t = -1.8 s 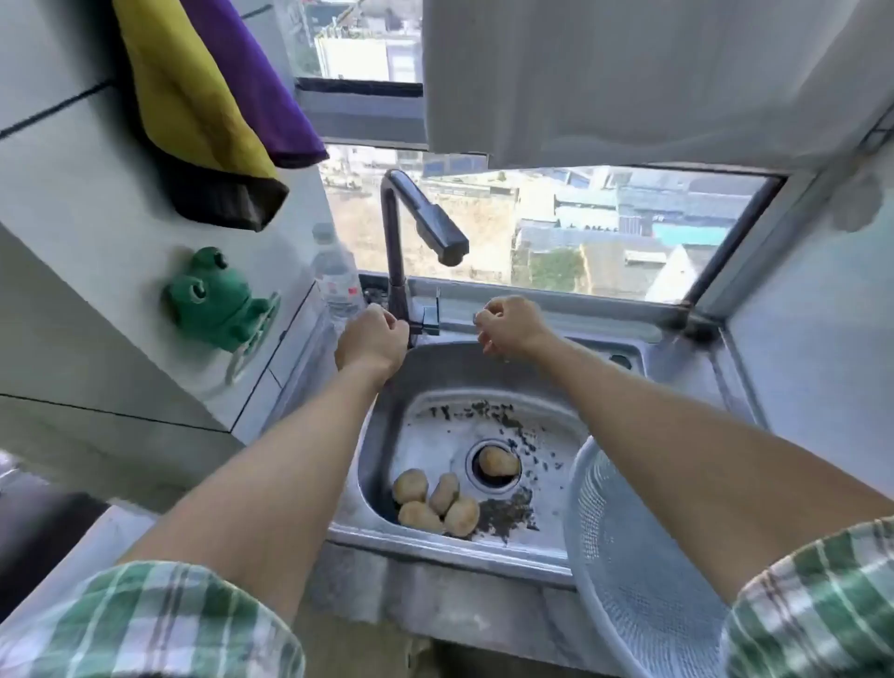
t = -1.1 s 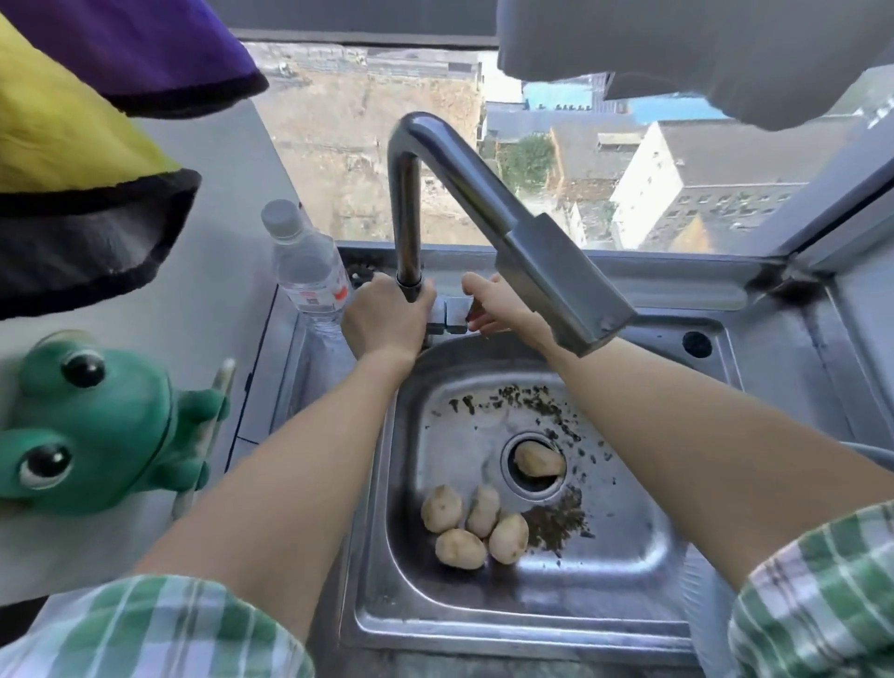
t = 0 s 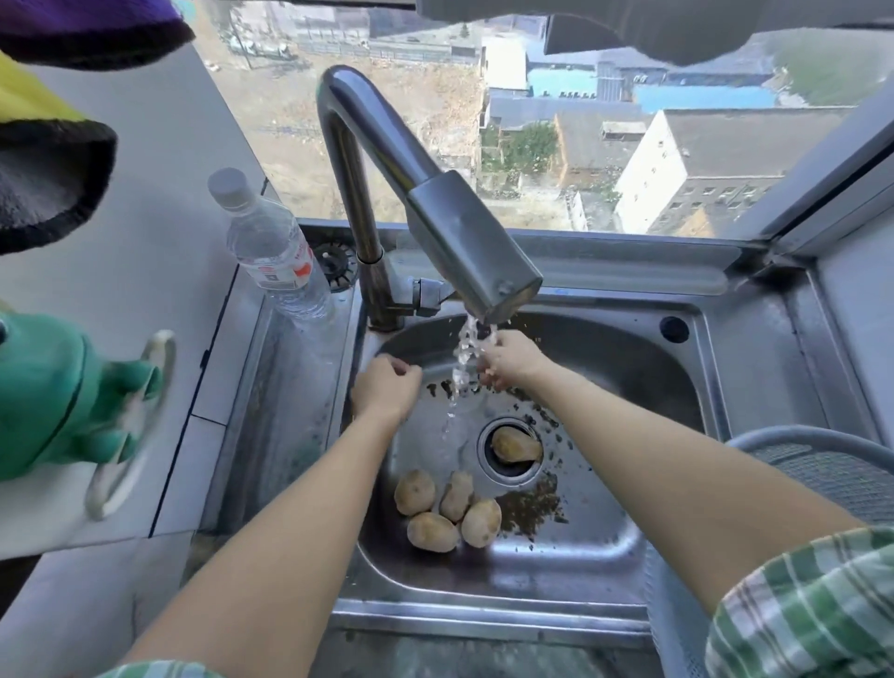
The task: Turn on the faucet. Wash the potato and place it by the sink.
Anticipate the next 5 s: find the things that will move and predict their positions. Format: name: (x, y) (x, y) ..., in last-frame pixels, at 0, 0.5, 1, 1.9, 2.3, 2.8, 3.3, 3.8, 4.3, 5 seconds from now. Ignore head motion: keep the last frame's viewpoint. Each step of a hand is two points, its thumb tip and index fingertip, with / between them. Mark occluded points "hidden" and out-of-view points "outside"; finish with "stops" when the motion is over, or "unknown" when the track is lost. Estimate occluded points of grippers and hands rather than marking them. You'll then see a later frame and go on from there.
plump yellow-brown potato: (515, 445) (507, 444) (495, 431) (437, 414) (471, 393) (452, 412) (437, 419) (442, 416) (454, 411) (452, 412)
left hand: (416, 366)/(412, 376) (443, 423)/(449, 422) (446, 408)/(461, 424) (447, 390)/(449, 408) (439, 383)/(479, 436) (430, 385)/(457, 426) (412, 401)/(438, 435) (409, 395)/(443, 432) (424, 397)/(459, 427) (441, 383)/(457, 399)
right hand: (476, 341)/(473, 359) (510, 452)/(525, 423) (491, 427)/(510, 422) (459, 388)/(449, 413) (445, 378)/(445, 394) (445, 375)/(434, 390) (433, 405)/(425, 386) (427, 396)/(437, 387) (466, 372)/(457, 383) (470, 383)/(448, 415)

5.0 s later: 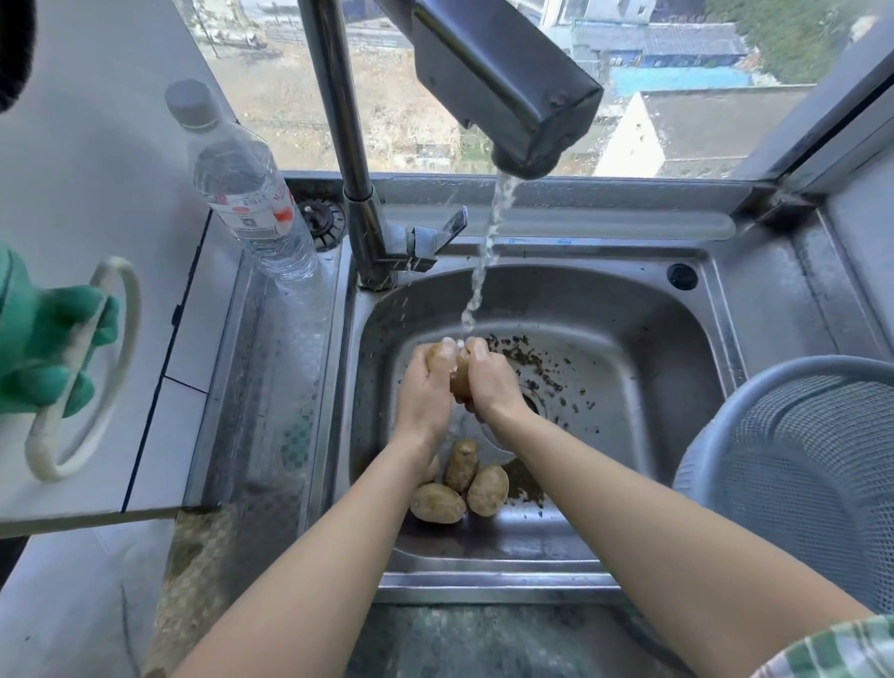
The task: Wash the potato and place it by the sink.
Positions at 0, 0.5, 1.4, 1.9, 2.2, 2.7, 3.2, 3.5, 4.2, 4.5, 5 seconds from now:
plump yellow-brown potato: (455, 369) (443, 369) (445, 352) (442, 368) (439, 364) (446, 357) (449, 364) (446, 370) (438, 377) (435, 378) (438, 371)
left hand: (442, 338)/(459, 355) (425, 338)/(450, 346) (428, 355)/(455, 404) (412, 360)/(447, 383) (412, 341)/(444, 371) (411, 338)/(447, 385) (411, 348)/(442, 384) (418, 353)/(453, 386) (408, 361)/(445, 382) (441, 348)/(442, 381) (408, 353)/(447, 392)
right hand: (473, 338)/(450, 374) (465, 340)/(438, 375) (423, 355)/(425, 351) (422, 336)/(431, 334) (432, 330)/(428, 323) (423, 342)/(431, 336) (471, 327)/(450, 357) (449, 335)/(455, 360) (426, 341)/(429, 319) (449, 335)/(440, 340) (446, 331)/(429, 335)

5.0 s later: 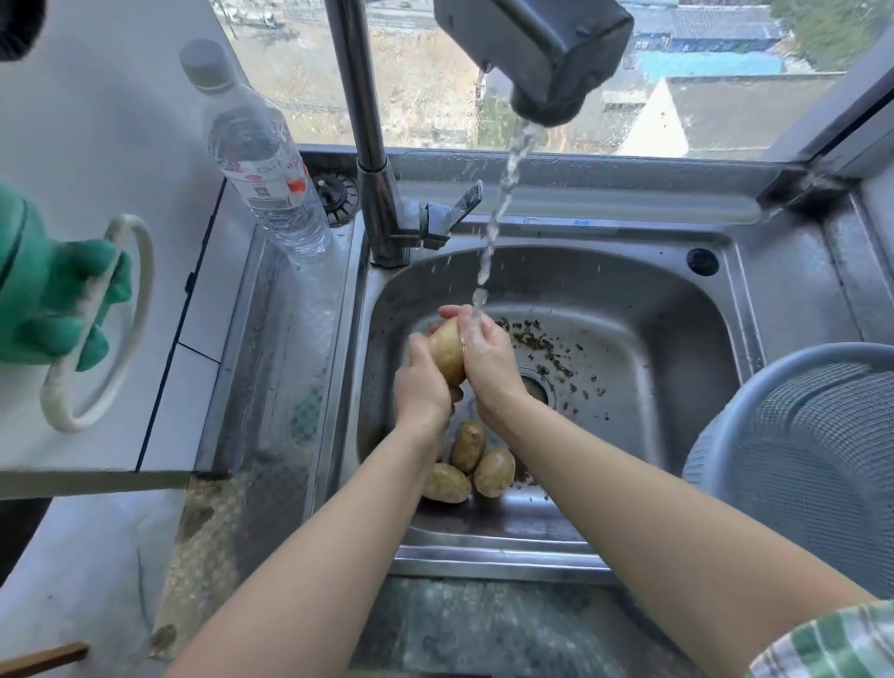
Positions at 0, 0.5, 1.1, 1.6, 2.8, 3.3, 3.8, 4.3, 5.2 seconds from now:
plump yellow-brown potato: (448, 350) (446, 352) (404, 345) (314, 331) (309, 337) stops
oval yellow-brown potato: (494, 472) (494, 472) (494, 472) (494, 472) (481, 390) (449, 361) (458, 363) (461, 360) (451, 358)
left hand: (419, 330)/(457, 371) (411, 338)/(449, 366) (432, 347)/(393, 340) (323, 328)/(282, 332) (457, 370)/(461, 388) (425, 320)/(442, 357) (441, 327)/(438, 364) (442, 320)/(455, 357) (418, 340)/(454, 378)
right hand: (458, 310)/(440, 313) (452, 322)/(440, 314) (453, 344)/(436, 352) (393, 356)/(382, 364) (469, 373)/(490, 372) (441, 326)/(439, 346) (454, 330)/(443, 337) (461, 325)/(448, 343) (440, 329)/(433, 335)

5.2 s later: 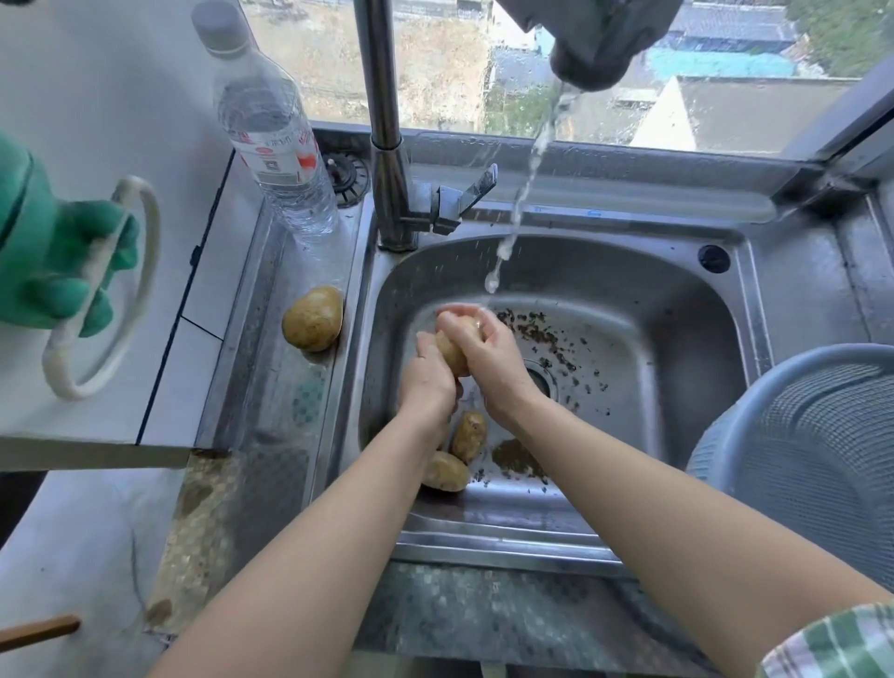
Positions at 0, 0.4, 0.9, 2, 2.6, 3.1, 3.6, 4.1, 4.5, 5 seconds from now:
oval yellow-brown potato: (457, 345) (464, 355) (462, 365) (320, 375) (305, 387) stops
elongated brown potato: (468, 436) (468, 436) (468, 436) (468, 436) (469, 436) (469, 431) (460, 351) stops
left hand: (424, 326)/(458, 366) (414, 330)/(446, 373) (446, 318)/(462, 336) (349, 382)/(285, 362) (432, 370)/(439, 371) (441, 380)/(447, 385) (444, 323)/(438, 344) (420, 326)/(437, 346) (433, 323)/(441, 344) (447, 329)/(453, 347)
right hand: (447, 315)/(440, 321) (461, 318)/(447, 332) (466, 321)/(442, 361) (435, 364)/(413, 374) (471, 429)/(453, 415) (475, 443)/(474, 418) (451, 323)/(443, 357) (457, 319)/(451, 332) (481, 314)/(453, 325) (454, 327)/(448, 331)

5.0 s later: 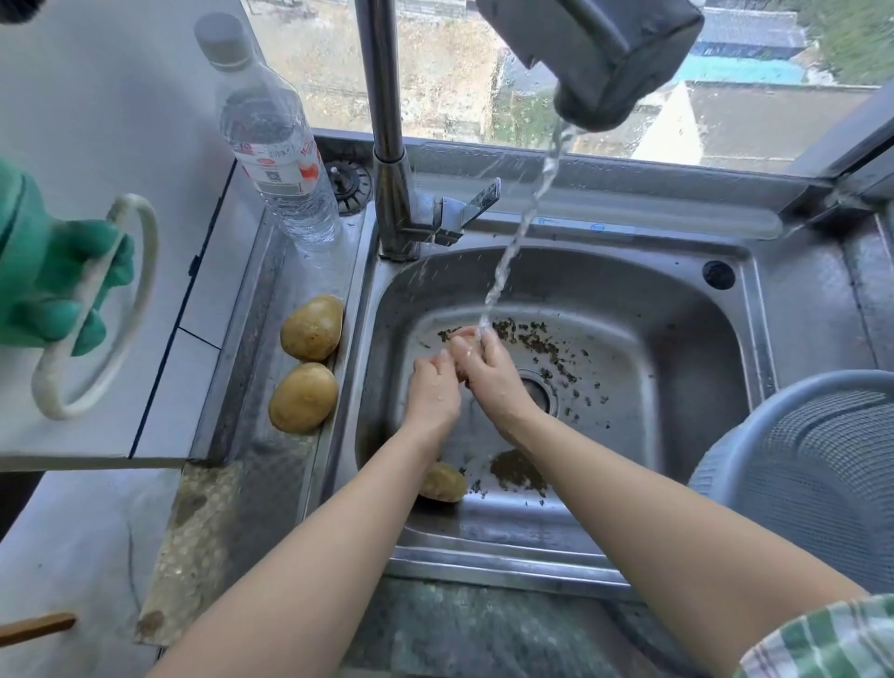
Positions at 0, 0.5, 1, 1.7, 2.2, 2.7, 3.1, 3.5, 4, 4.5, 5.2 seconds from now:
elongated brown potato: (460, 361) (457, 357) (455, 366) (458, 350) (458, 350) (456, 347) (460, 353) (471, 352) (464, 359) (343, 399) (276, 472)
left hand: (446, 341)/(452, 358) (420, 324)/(436, 351) (437, 329)/(467, 339) (447, 320)/(448, 341) (444, 327)/(459, 358) (430, 339)/(442, 332) (463, 324)/(466, 346) (440, 329)/(460, 379) (480, 368)/(462, 340) (358, 412)/(323, 385) (347, 446)/(341, 425)
right hand: (453, 339)/(448, 343) (464, 329)/(456, 344) (465, 336)/(450, 377) (482, 317)/(458, 351) (470, 322)/(452, 337) (465, 322)/(446, 325) (481, 324)/(459, 334) (495, 307)/(473, 338) (477, 324)/(458, 349) (424, 384)/(409, 395) (439, 399)/(433, 407)

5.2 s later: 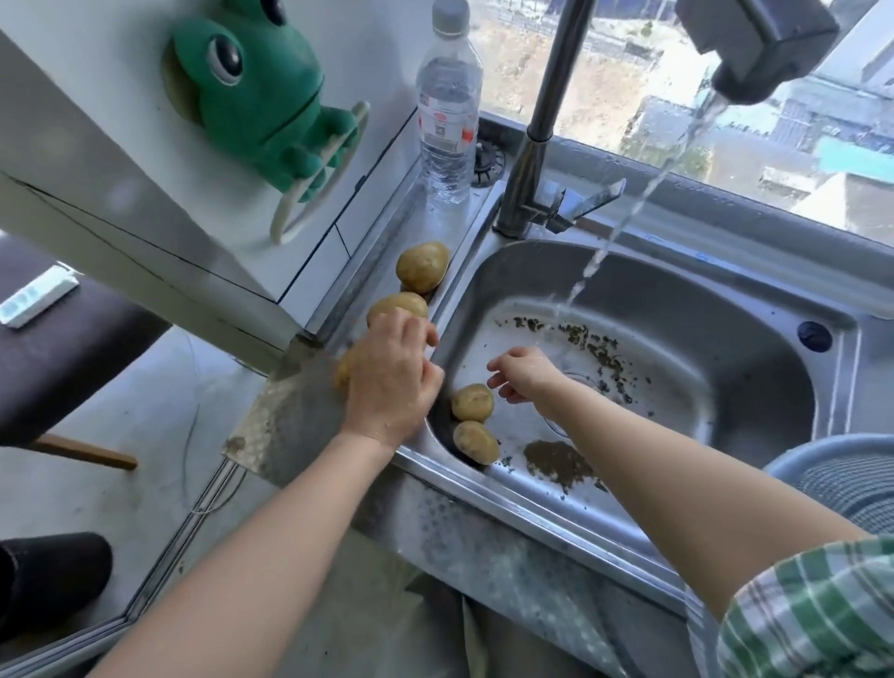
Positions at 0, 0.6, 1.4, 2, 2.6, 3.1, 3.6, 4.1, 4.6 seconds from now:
oval yellow-brown potato: (476, 442) (472, 439) (523, 333) (528, 333) (534, 325) (540, 321) (546, 334) (535, 321) (536, 318)
left hand: (427, 357)/(426, 341) (503, 346)/(509, 349) (510, 296)/(517, 333) (513, 292)/(519, 346) (506, 294)/(514, 327) (548, 299)/(528, 305) (568, 319)/(568, 322) (546, 299)/(549, 298) (547, 297)/(544, 298)
right hand: (503, 363)/(493, 370) (476, 433)/(479, 427) (537, 295)/(539, 314) (528, 292)/(526, 296) (557, 294)/(540, 299) (570, 305)/(539, 328) (578, 304)/(534, 337) (566, 302)/(537, 342) (568, 289)/(530, 329)

